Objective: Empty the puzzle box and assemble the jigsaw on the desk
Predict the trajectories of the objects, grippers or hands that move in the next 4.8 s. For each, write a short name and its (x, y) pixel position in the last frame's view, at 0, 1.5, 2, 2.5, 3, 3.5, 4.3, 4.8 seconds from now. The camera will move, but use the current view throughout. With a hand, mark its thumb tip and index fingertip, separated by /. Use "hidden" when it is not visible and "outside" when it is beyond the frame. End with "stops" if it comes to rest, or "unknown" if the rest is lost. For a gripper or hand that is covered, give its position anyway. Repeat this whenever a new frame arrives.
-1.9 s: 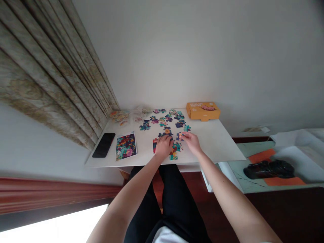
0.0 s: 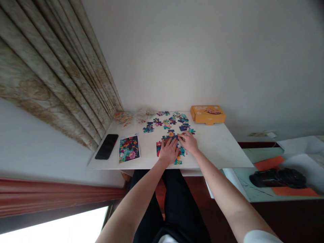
navy edge puzzle piece: (150, 124) hidden (158, 130) (165, 130) (167, 130) stops
left hand: (178, 148)/(180, 141) (152, 125)/(151, 120) (160, 131)/(159, 128) (164, 131)/(166, 129) (164, 131)/(167, 129) (165, 130)/(169, 127) (165, 142)/(169, 137) (162, 152)/(163, 143)
right hand: (179, 137)/(177, 136) (184, 137)/(184, 137) (180, 139)/(180, 138) (166, 146)/(169, 139) stops

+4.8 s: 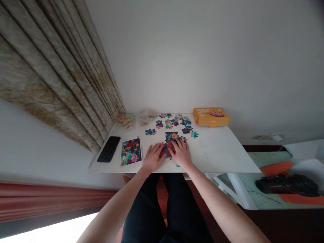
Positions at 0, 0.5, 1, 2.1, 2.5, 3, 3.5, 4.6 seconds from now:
teal leaf-patterned puzzle piece: (152, 132) (152, 132) (152, 132) (164, 129) (168, 148) (170, 160) (170, 161) hidden
left hand: (164, 155)/(165, 146) (166, 157)/(167, 149) (166, 157)/(167, 149) (164, 154)/(164, 146) (168, 157)/(166, 145) (171, 163)/(174, 153) (173, 167)/(175, 161) (174, 174)/(180, 164)
right hand: (169, 149)/(171, 141) (175, 129)/(177, 126) (174, 124)/(175, 121) (164, 129)/(165, 127) (170, 148)/(171, 144) (170, 158)/(170, 155) (181, 152)/(179, 148) (180, 153)/(179, 148)

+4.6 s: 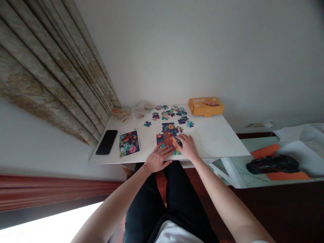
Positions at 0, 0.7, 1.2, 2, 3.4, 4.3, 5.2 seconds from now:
left hand: (171, 161)/(176, 152) (164, 147)/(166, 140) (162, 146)/(165, 140) (162, 147)/(165, 140) (161, 146)/(163, 142) stops
right hand: (176, 142)/(175, 137) (178, 140)/(177, 136) (172, 129)/(173, 128) (147, 126)/(150, 123) (156, 111)/(158, 108) (170, 114)/(170, 111) (183, 110)/(180, 105)

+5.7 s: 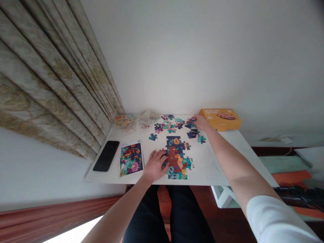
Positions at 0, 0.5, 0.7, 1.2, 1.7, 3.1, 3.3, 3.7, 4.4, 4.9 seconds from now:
blue and purple puzzle piece: (193, 120) (196, 136) (192, 151) (187, 150) (186, 152) hidden hidden hidden hidden (185, 152)
dark indigo puzzle piece: (192, 134) (192, 134) (192, 134) (192, 134) (192, 134) (192, 134) (192, 134) (194, 134) (202, 139) (203, 139)
turquoise puzzle piece: (201, 140) (201, 140) (201, 140) (201, 140) (201, 140) (201, 140) (201, 140) (207, 140) (218, 140) (218, 141)
left hand: (167, 163)/(168, 160) (167, 162)/(168, 159) (171, 163)/(175, 159) (186, 166)/(187, 161) (186, 166)/(187, 159) (187, 160)/(187, 150) (186, 160)/(187, 151) (186, 160)/(186, 151) (186, 159)/(187, 151) (161, 128)/(157, 125)
right hand: (192, 123)/(191, 120) (194, 141)/(195, 135) (194, 149)/(194, 147) (189, 151)/(186, 148) (189, 152)/(186, 151) (195, 150)/(192, 148) (194, 143)/(193, 141) (193, 136)/(195, 133) (202, 140)/(201, 137) (200, 138)/(201, 137)

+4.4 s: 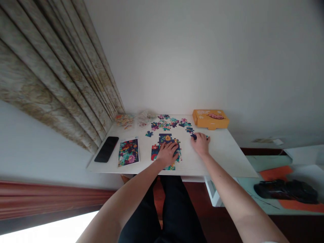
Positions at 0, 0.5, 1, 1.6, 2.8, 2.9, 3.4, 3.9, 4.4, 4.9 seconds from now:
blue and teal puzzle piece: (149, 134) (149, 134) (149, 134) (149, 134) (150, 134) (151, 135) (157, 140) (178, 151) (186, 142) (175, 135)
left hand: (178, 154)/(179, 147) (157, 127)/(154, 124) (159, 129)/(156, 124) (153, 127)/(152, 124) (150, 138)/(149, 134) (151, 138)/(149, 133) (161, 136)/(160, 132) (180, 145)/(182, 138) (176, 150)/(176, 143) (176, 149)/(176, 143)
right hand: (193, 138)/(193, 135) (191, 136)/(193, 135) (190, 136)/(192, 133) (191, 136)/(192, 134) (191, 136)/(192, 135) (191, 136)/(192, 135) (191, 136)/(192, 134) (179, 149)/(179, 143) (187, 141)/(187, 139) (175, 135)/(175, 132)

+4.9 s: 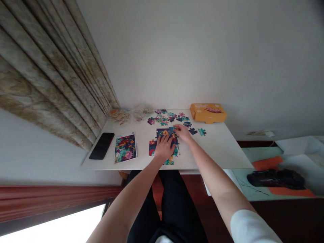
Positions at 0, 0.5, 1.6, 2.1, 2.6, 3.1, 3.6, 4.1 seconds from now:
dark floral puzzle piece: hidden hidden hidden hidden (153, 120) (158, 122) (177, 139) (180, 136)
left hand: (174, 144)/(174, 137) (174, 144)/(174, 137) (157, 121)/(153, 118) unknown
right hand: (173, 130)/(172, 127) (174, 131)/(171, 129) (179, 139)/(178, 138) (178, 140)/(178, 138) (178, 140)/(178, 138) (179, 139)/(179, 138) (180, 144)/(177, 135) (182, 140)/(180, 135)

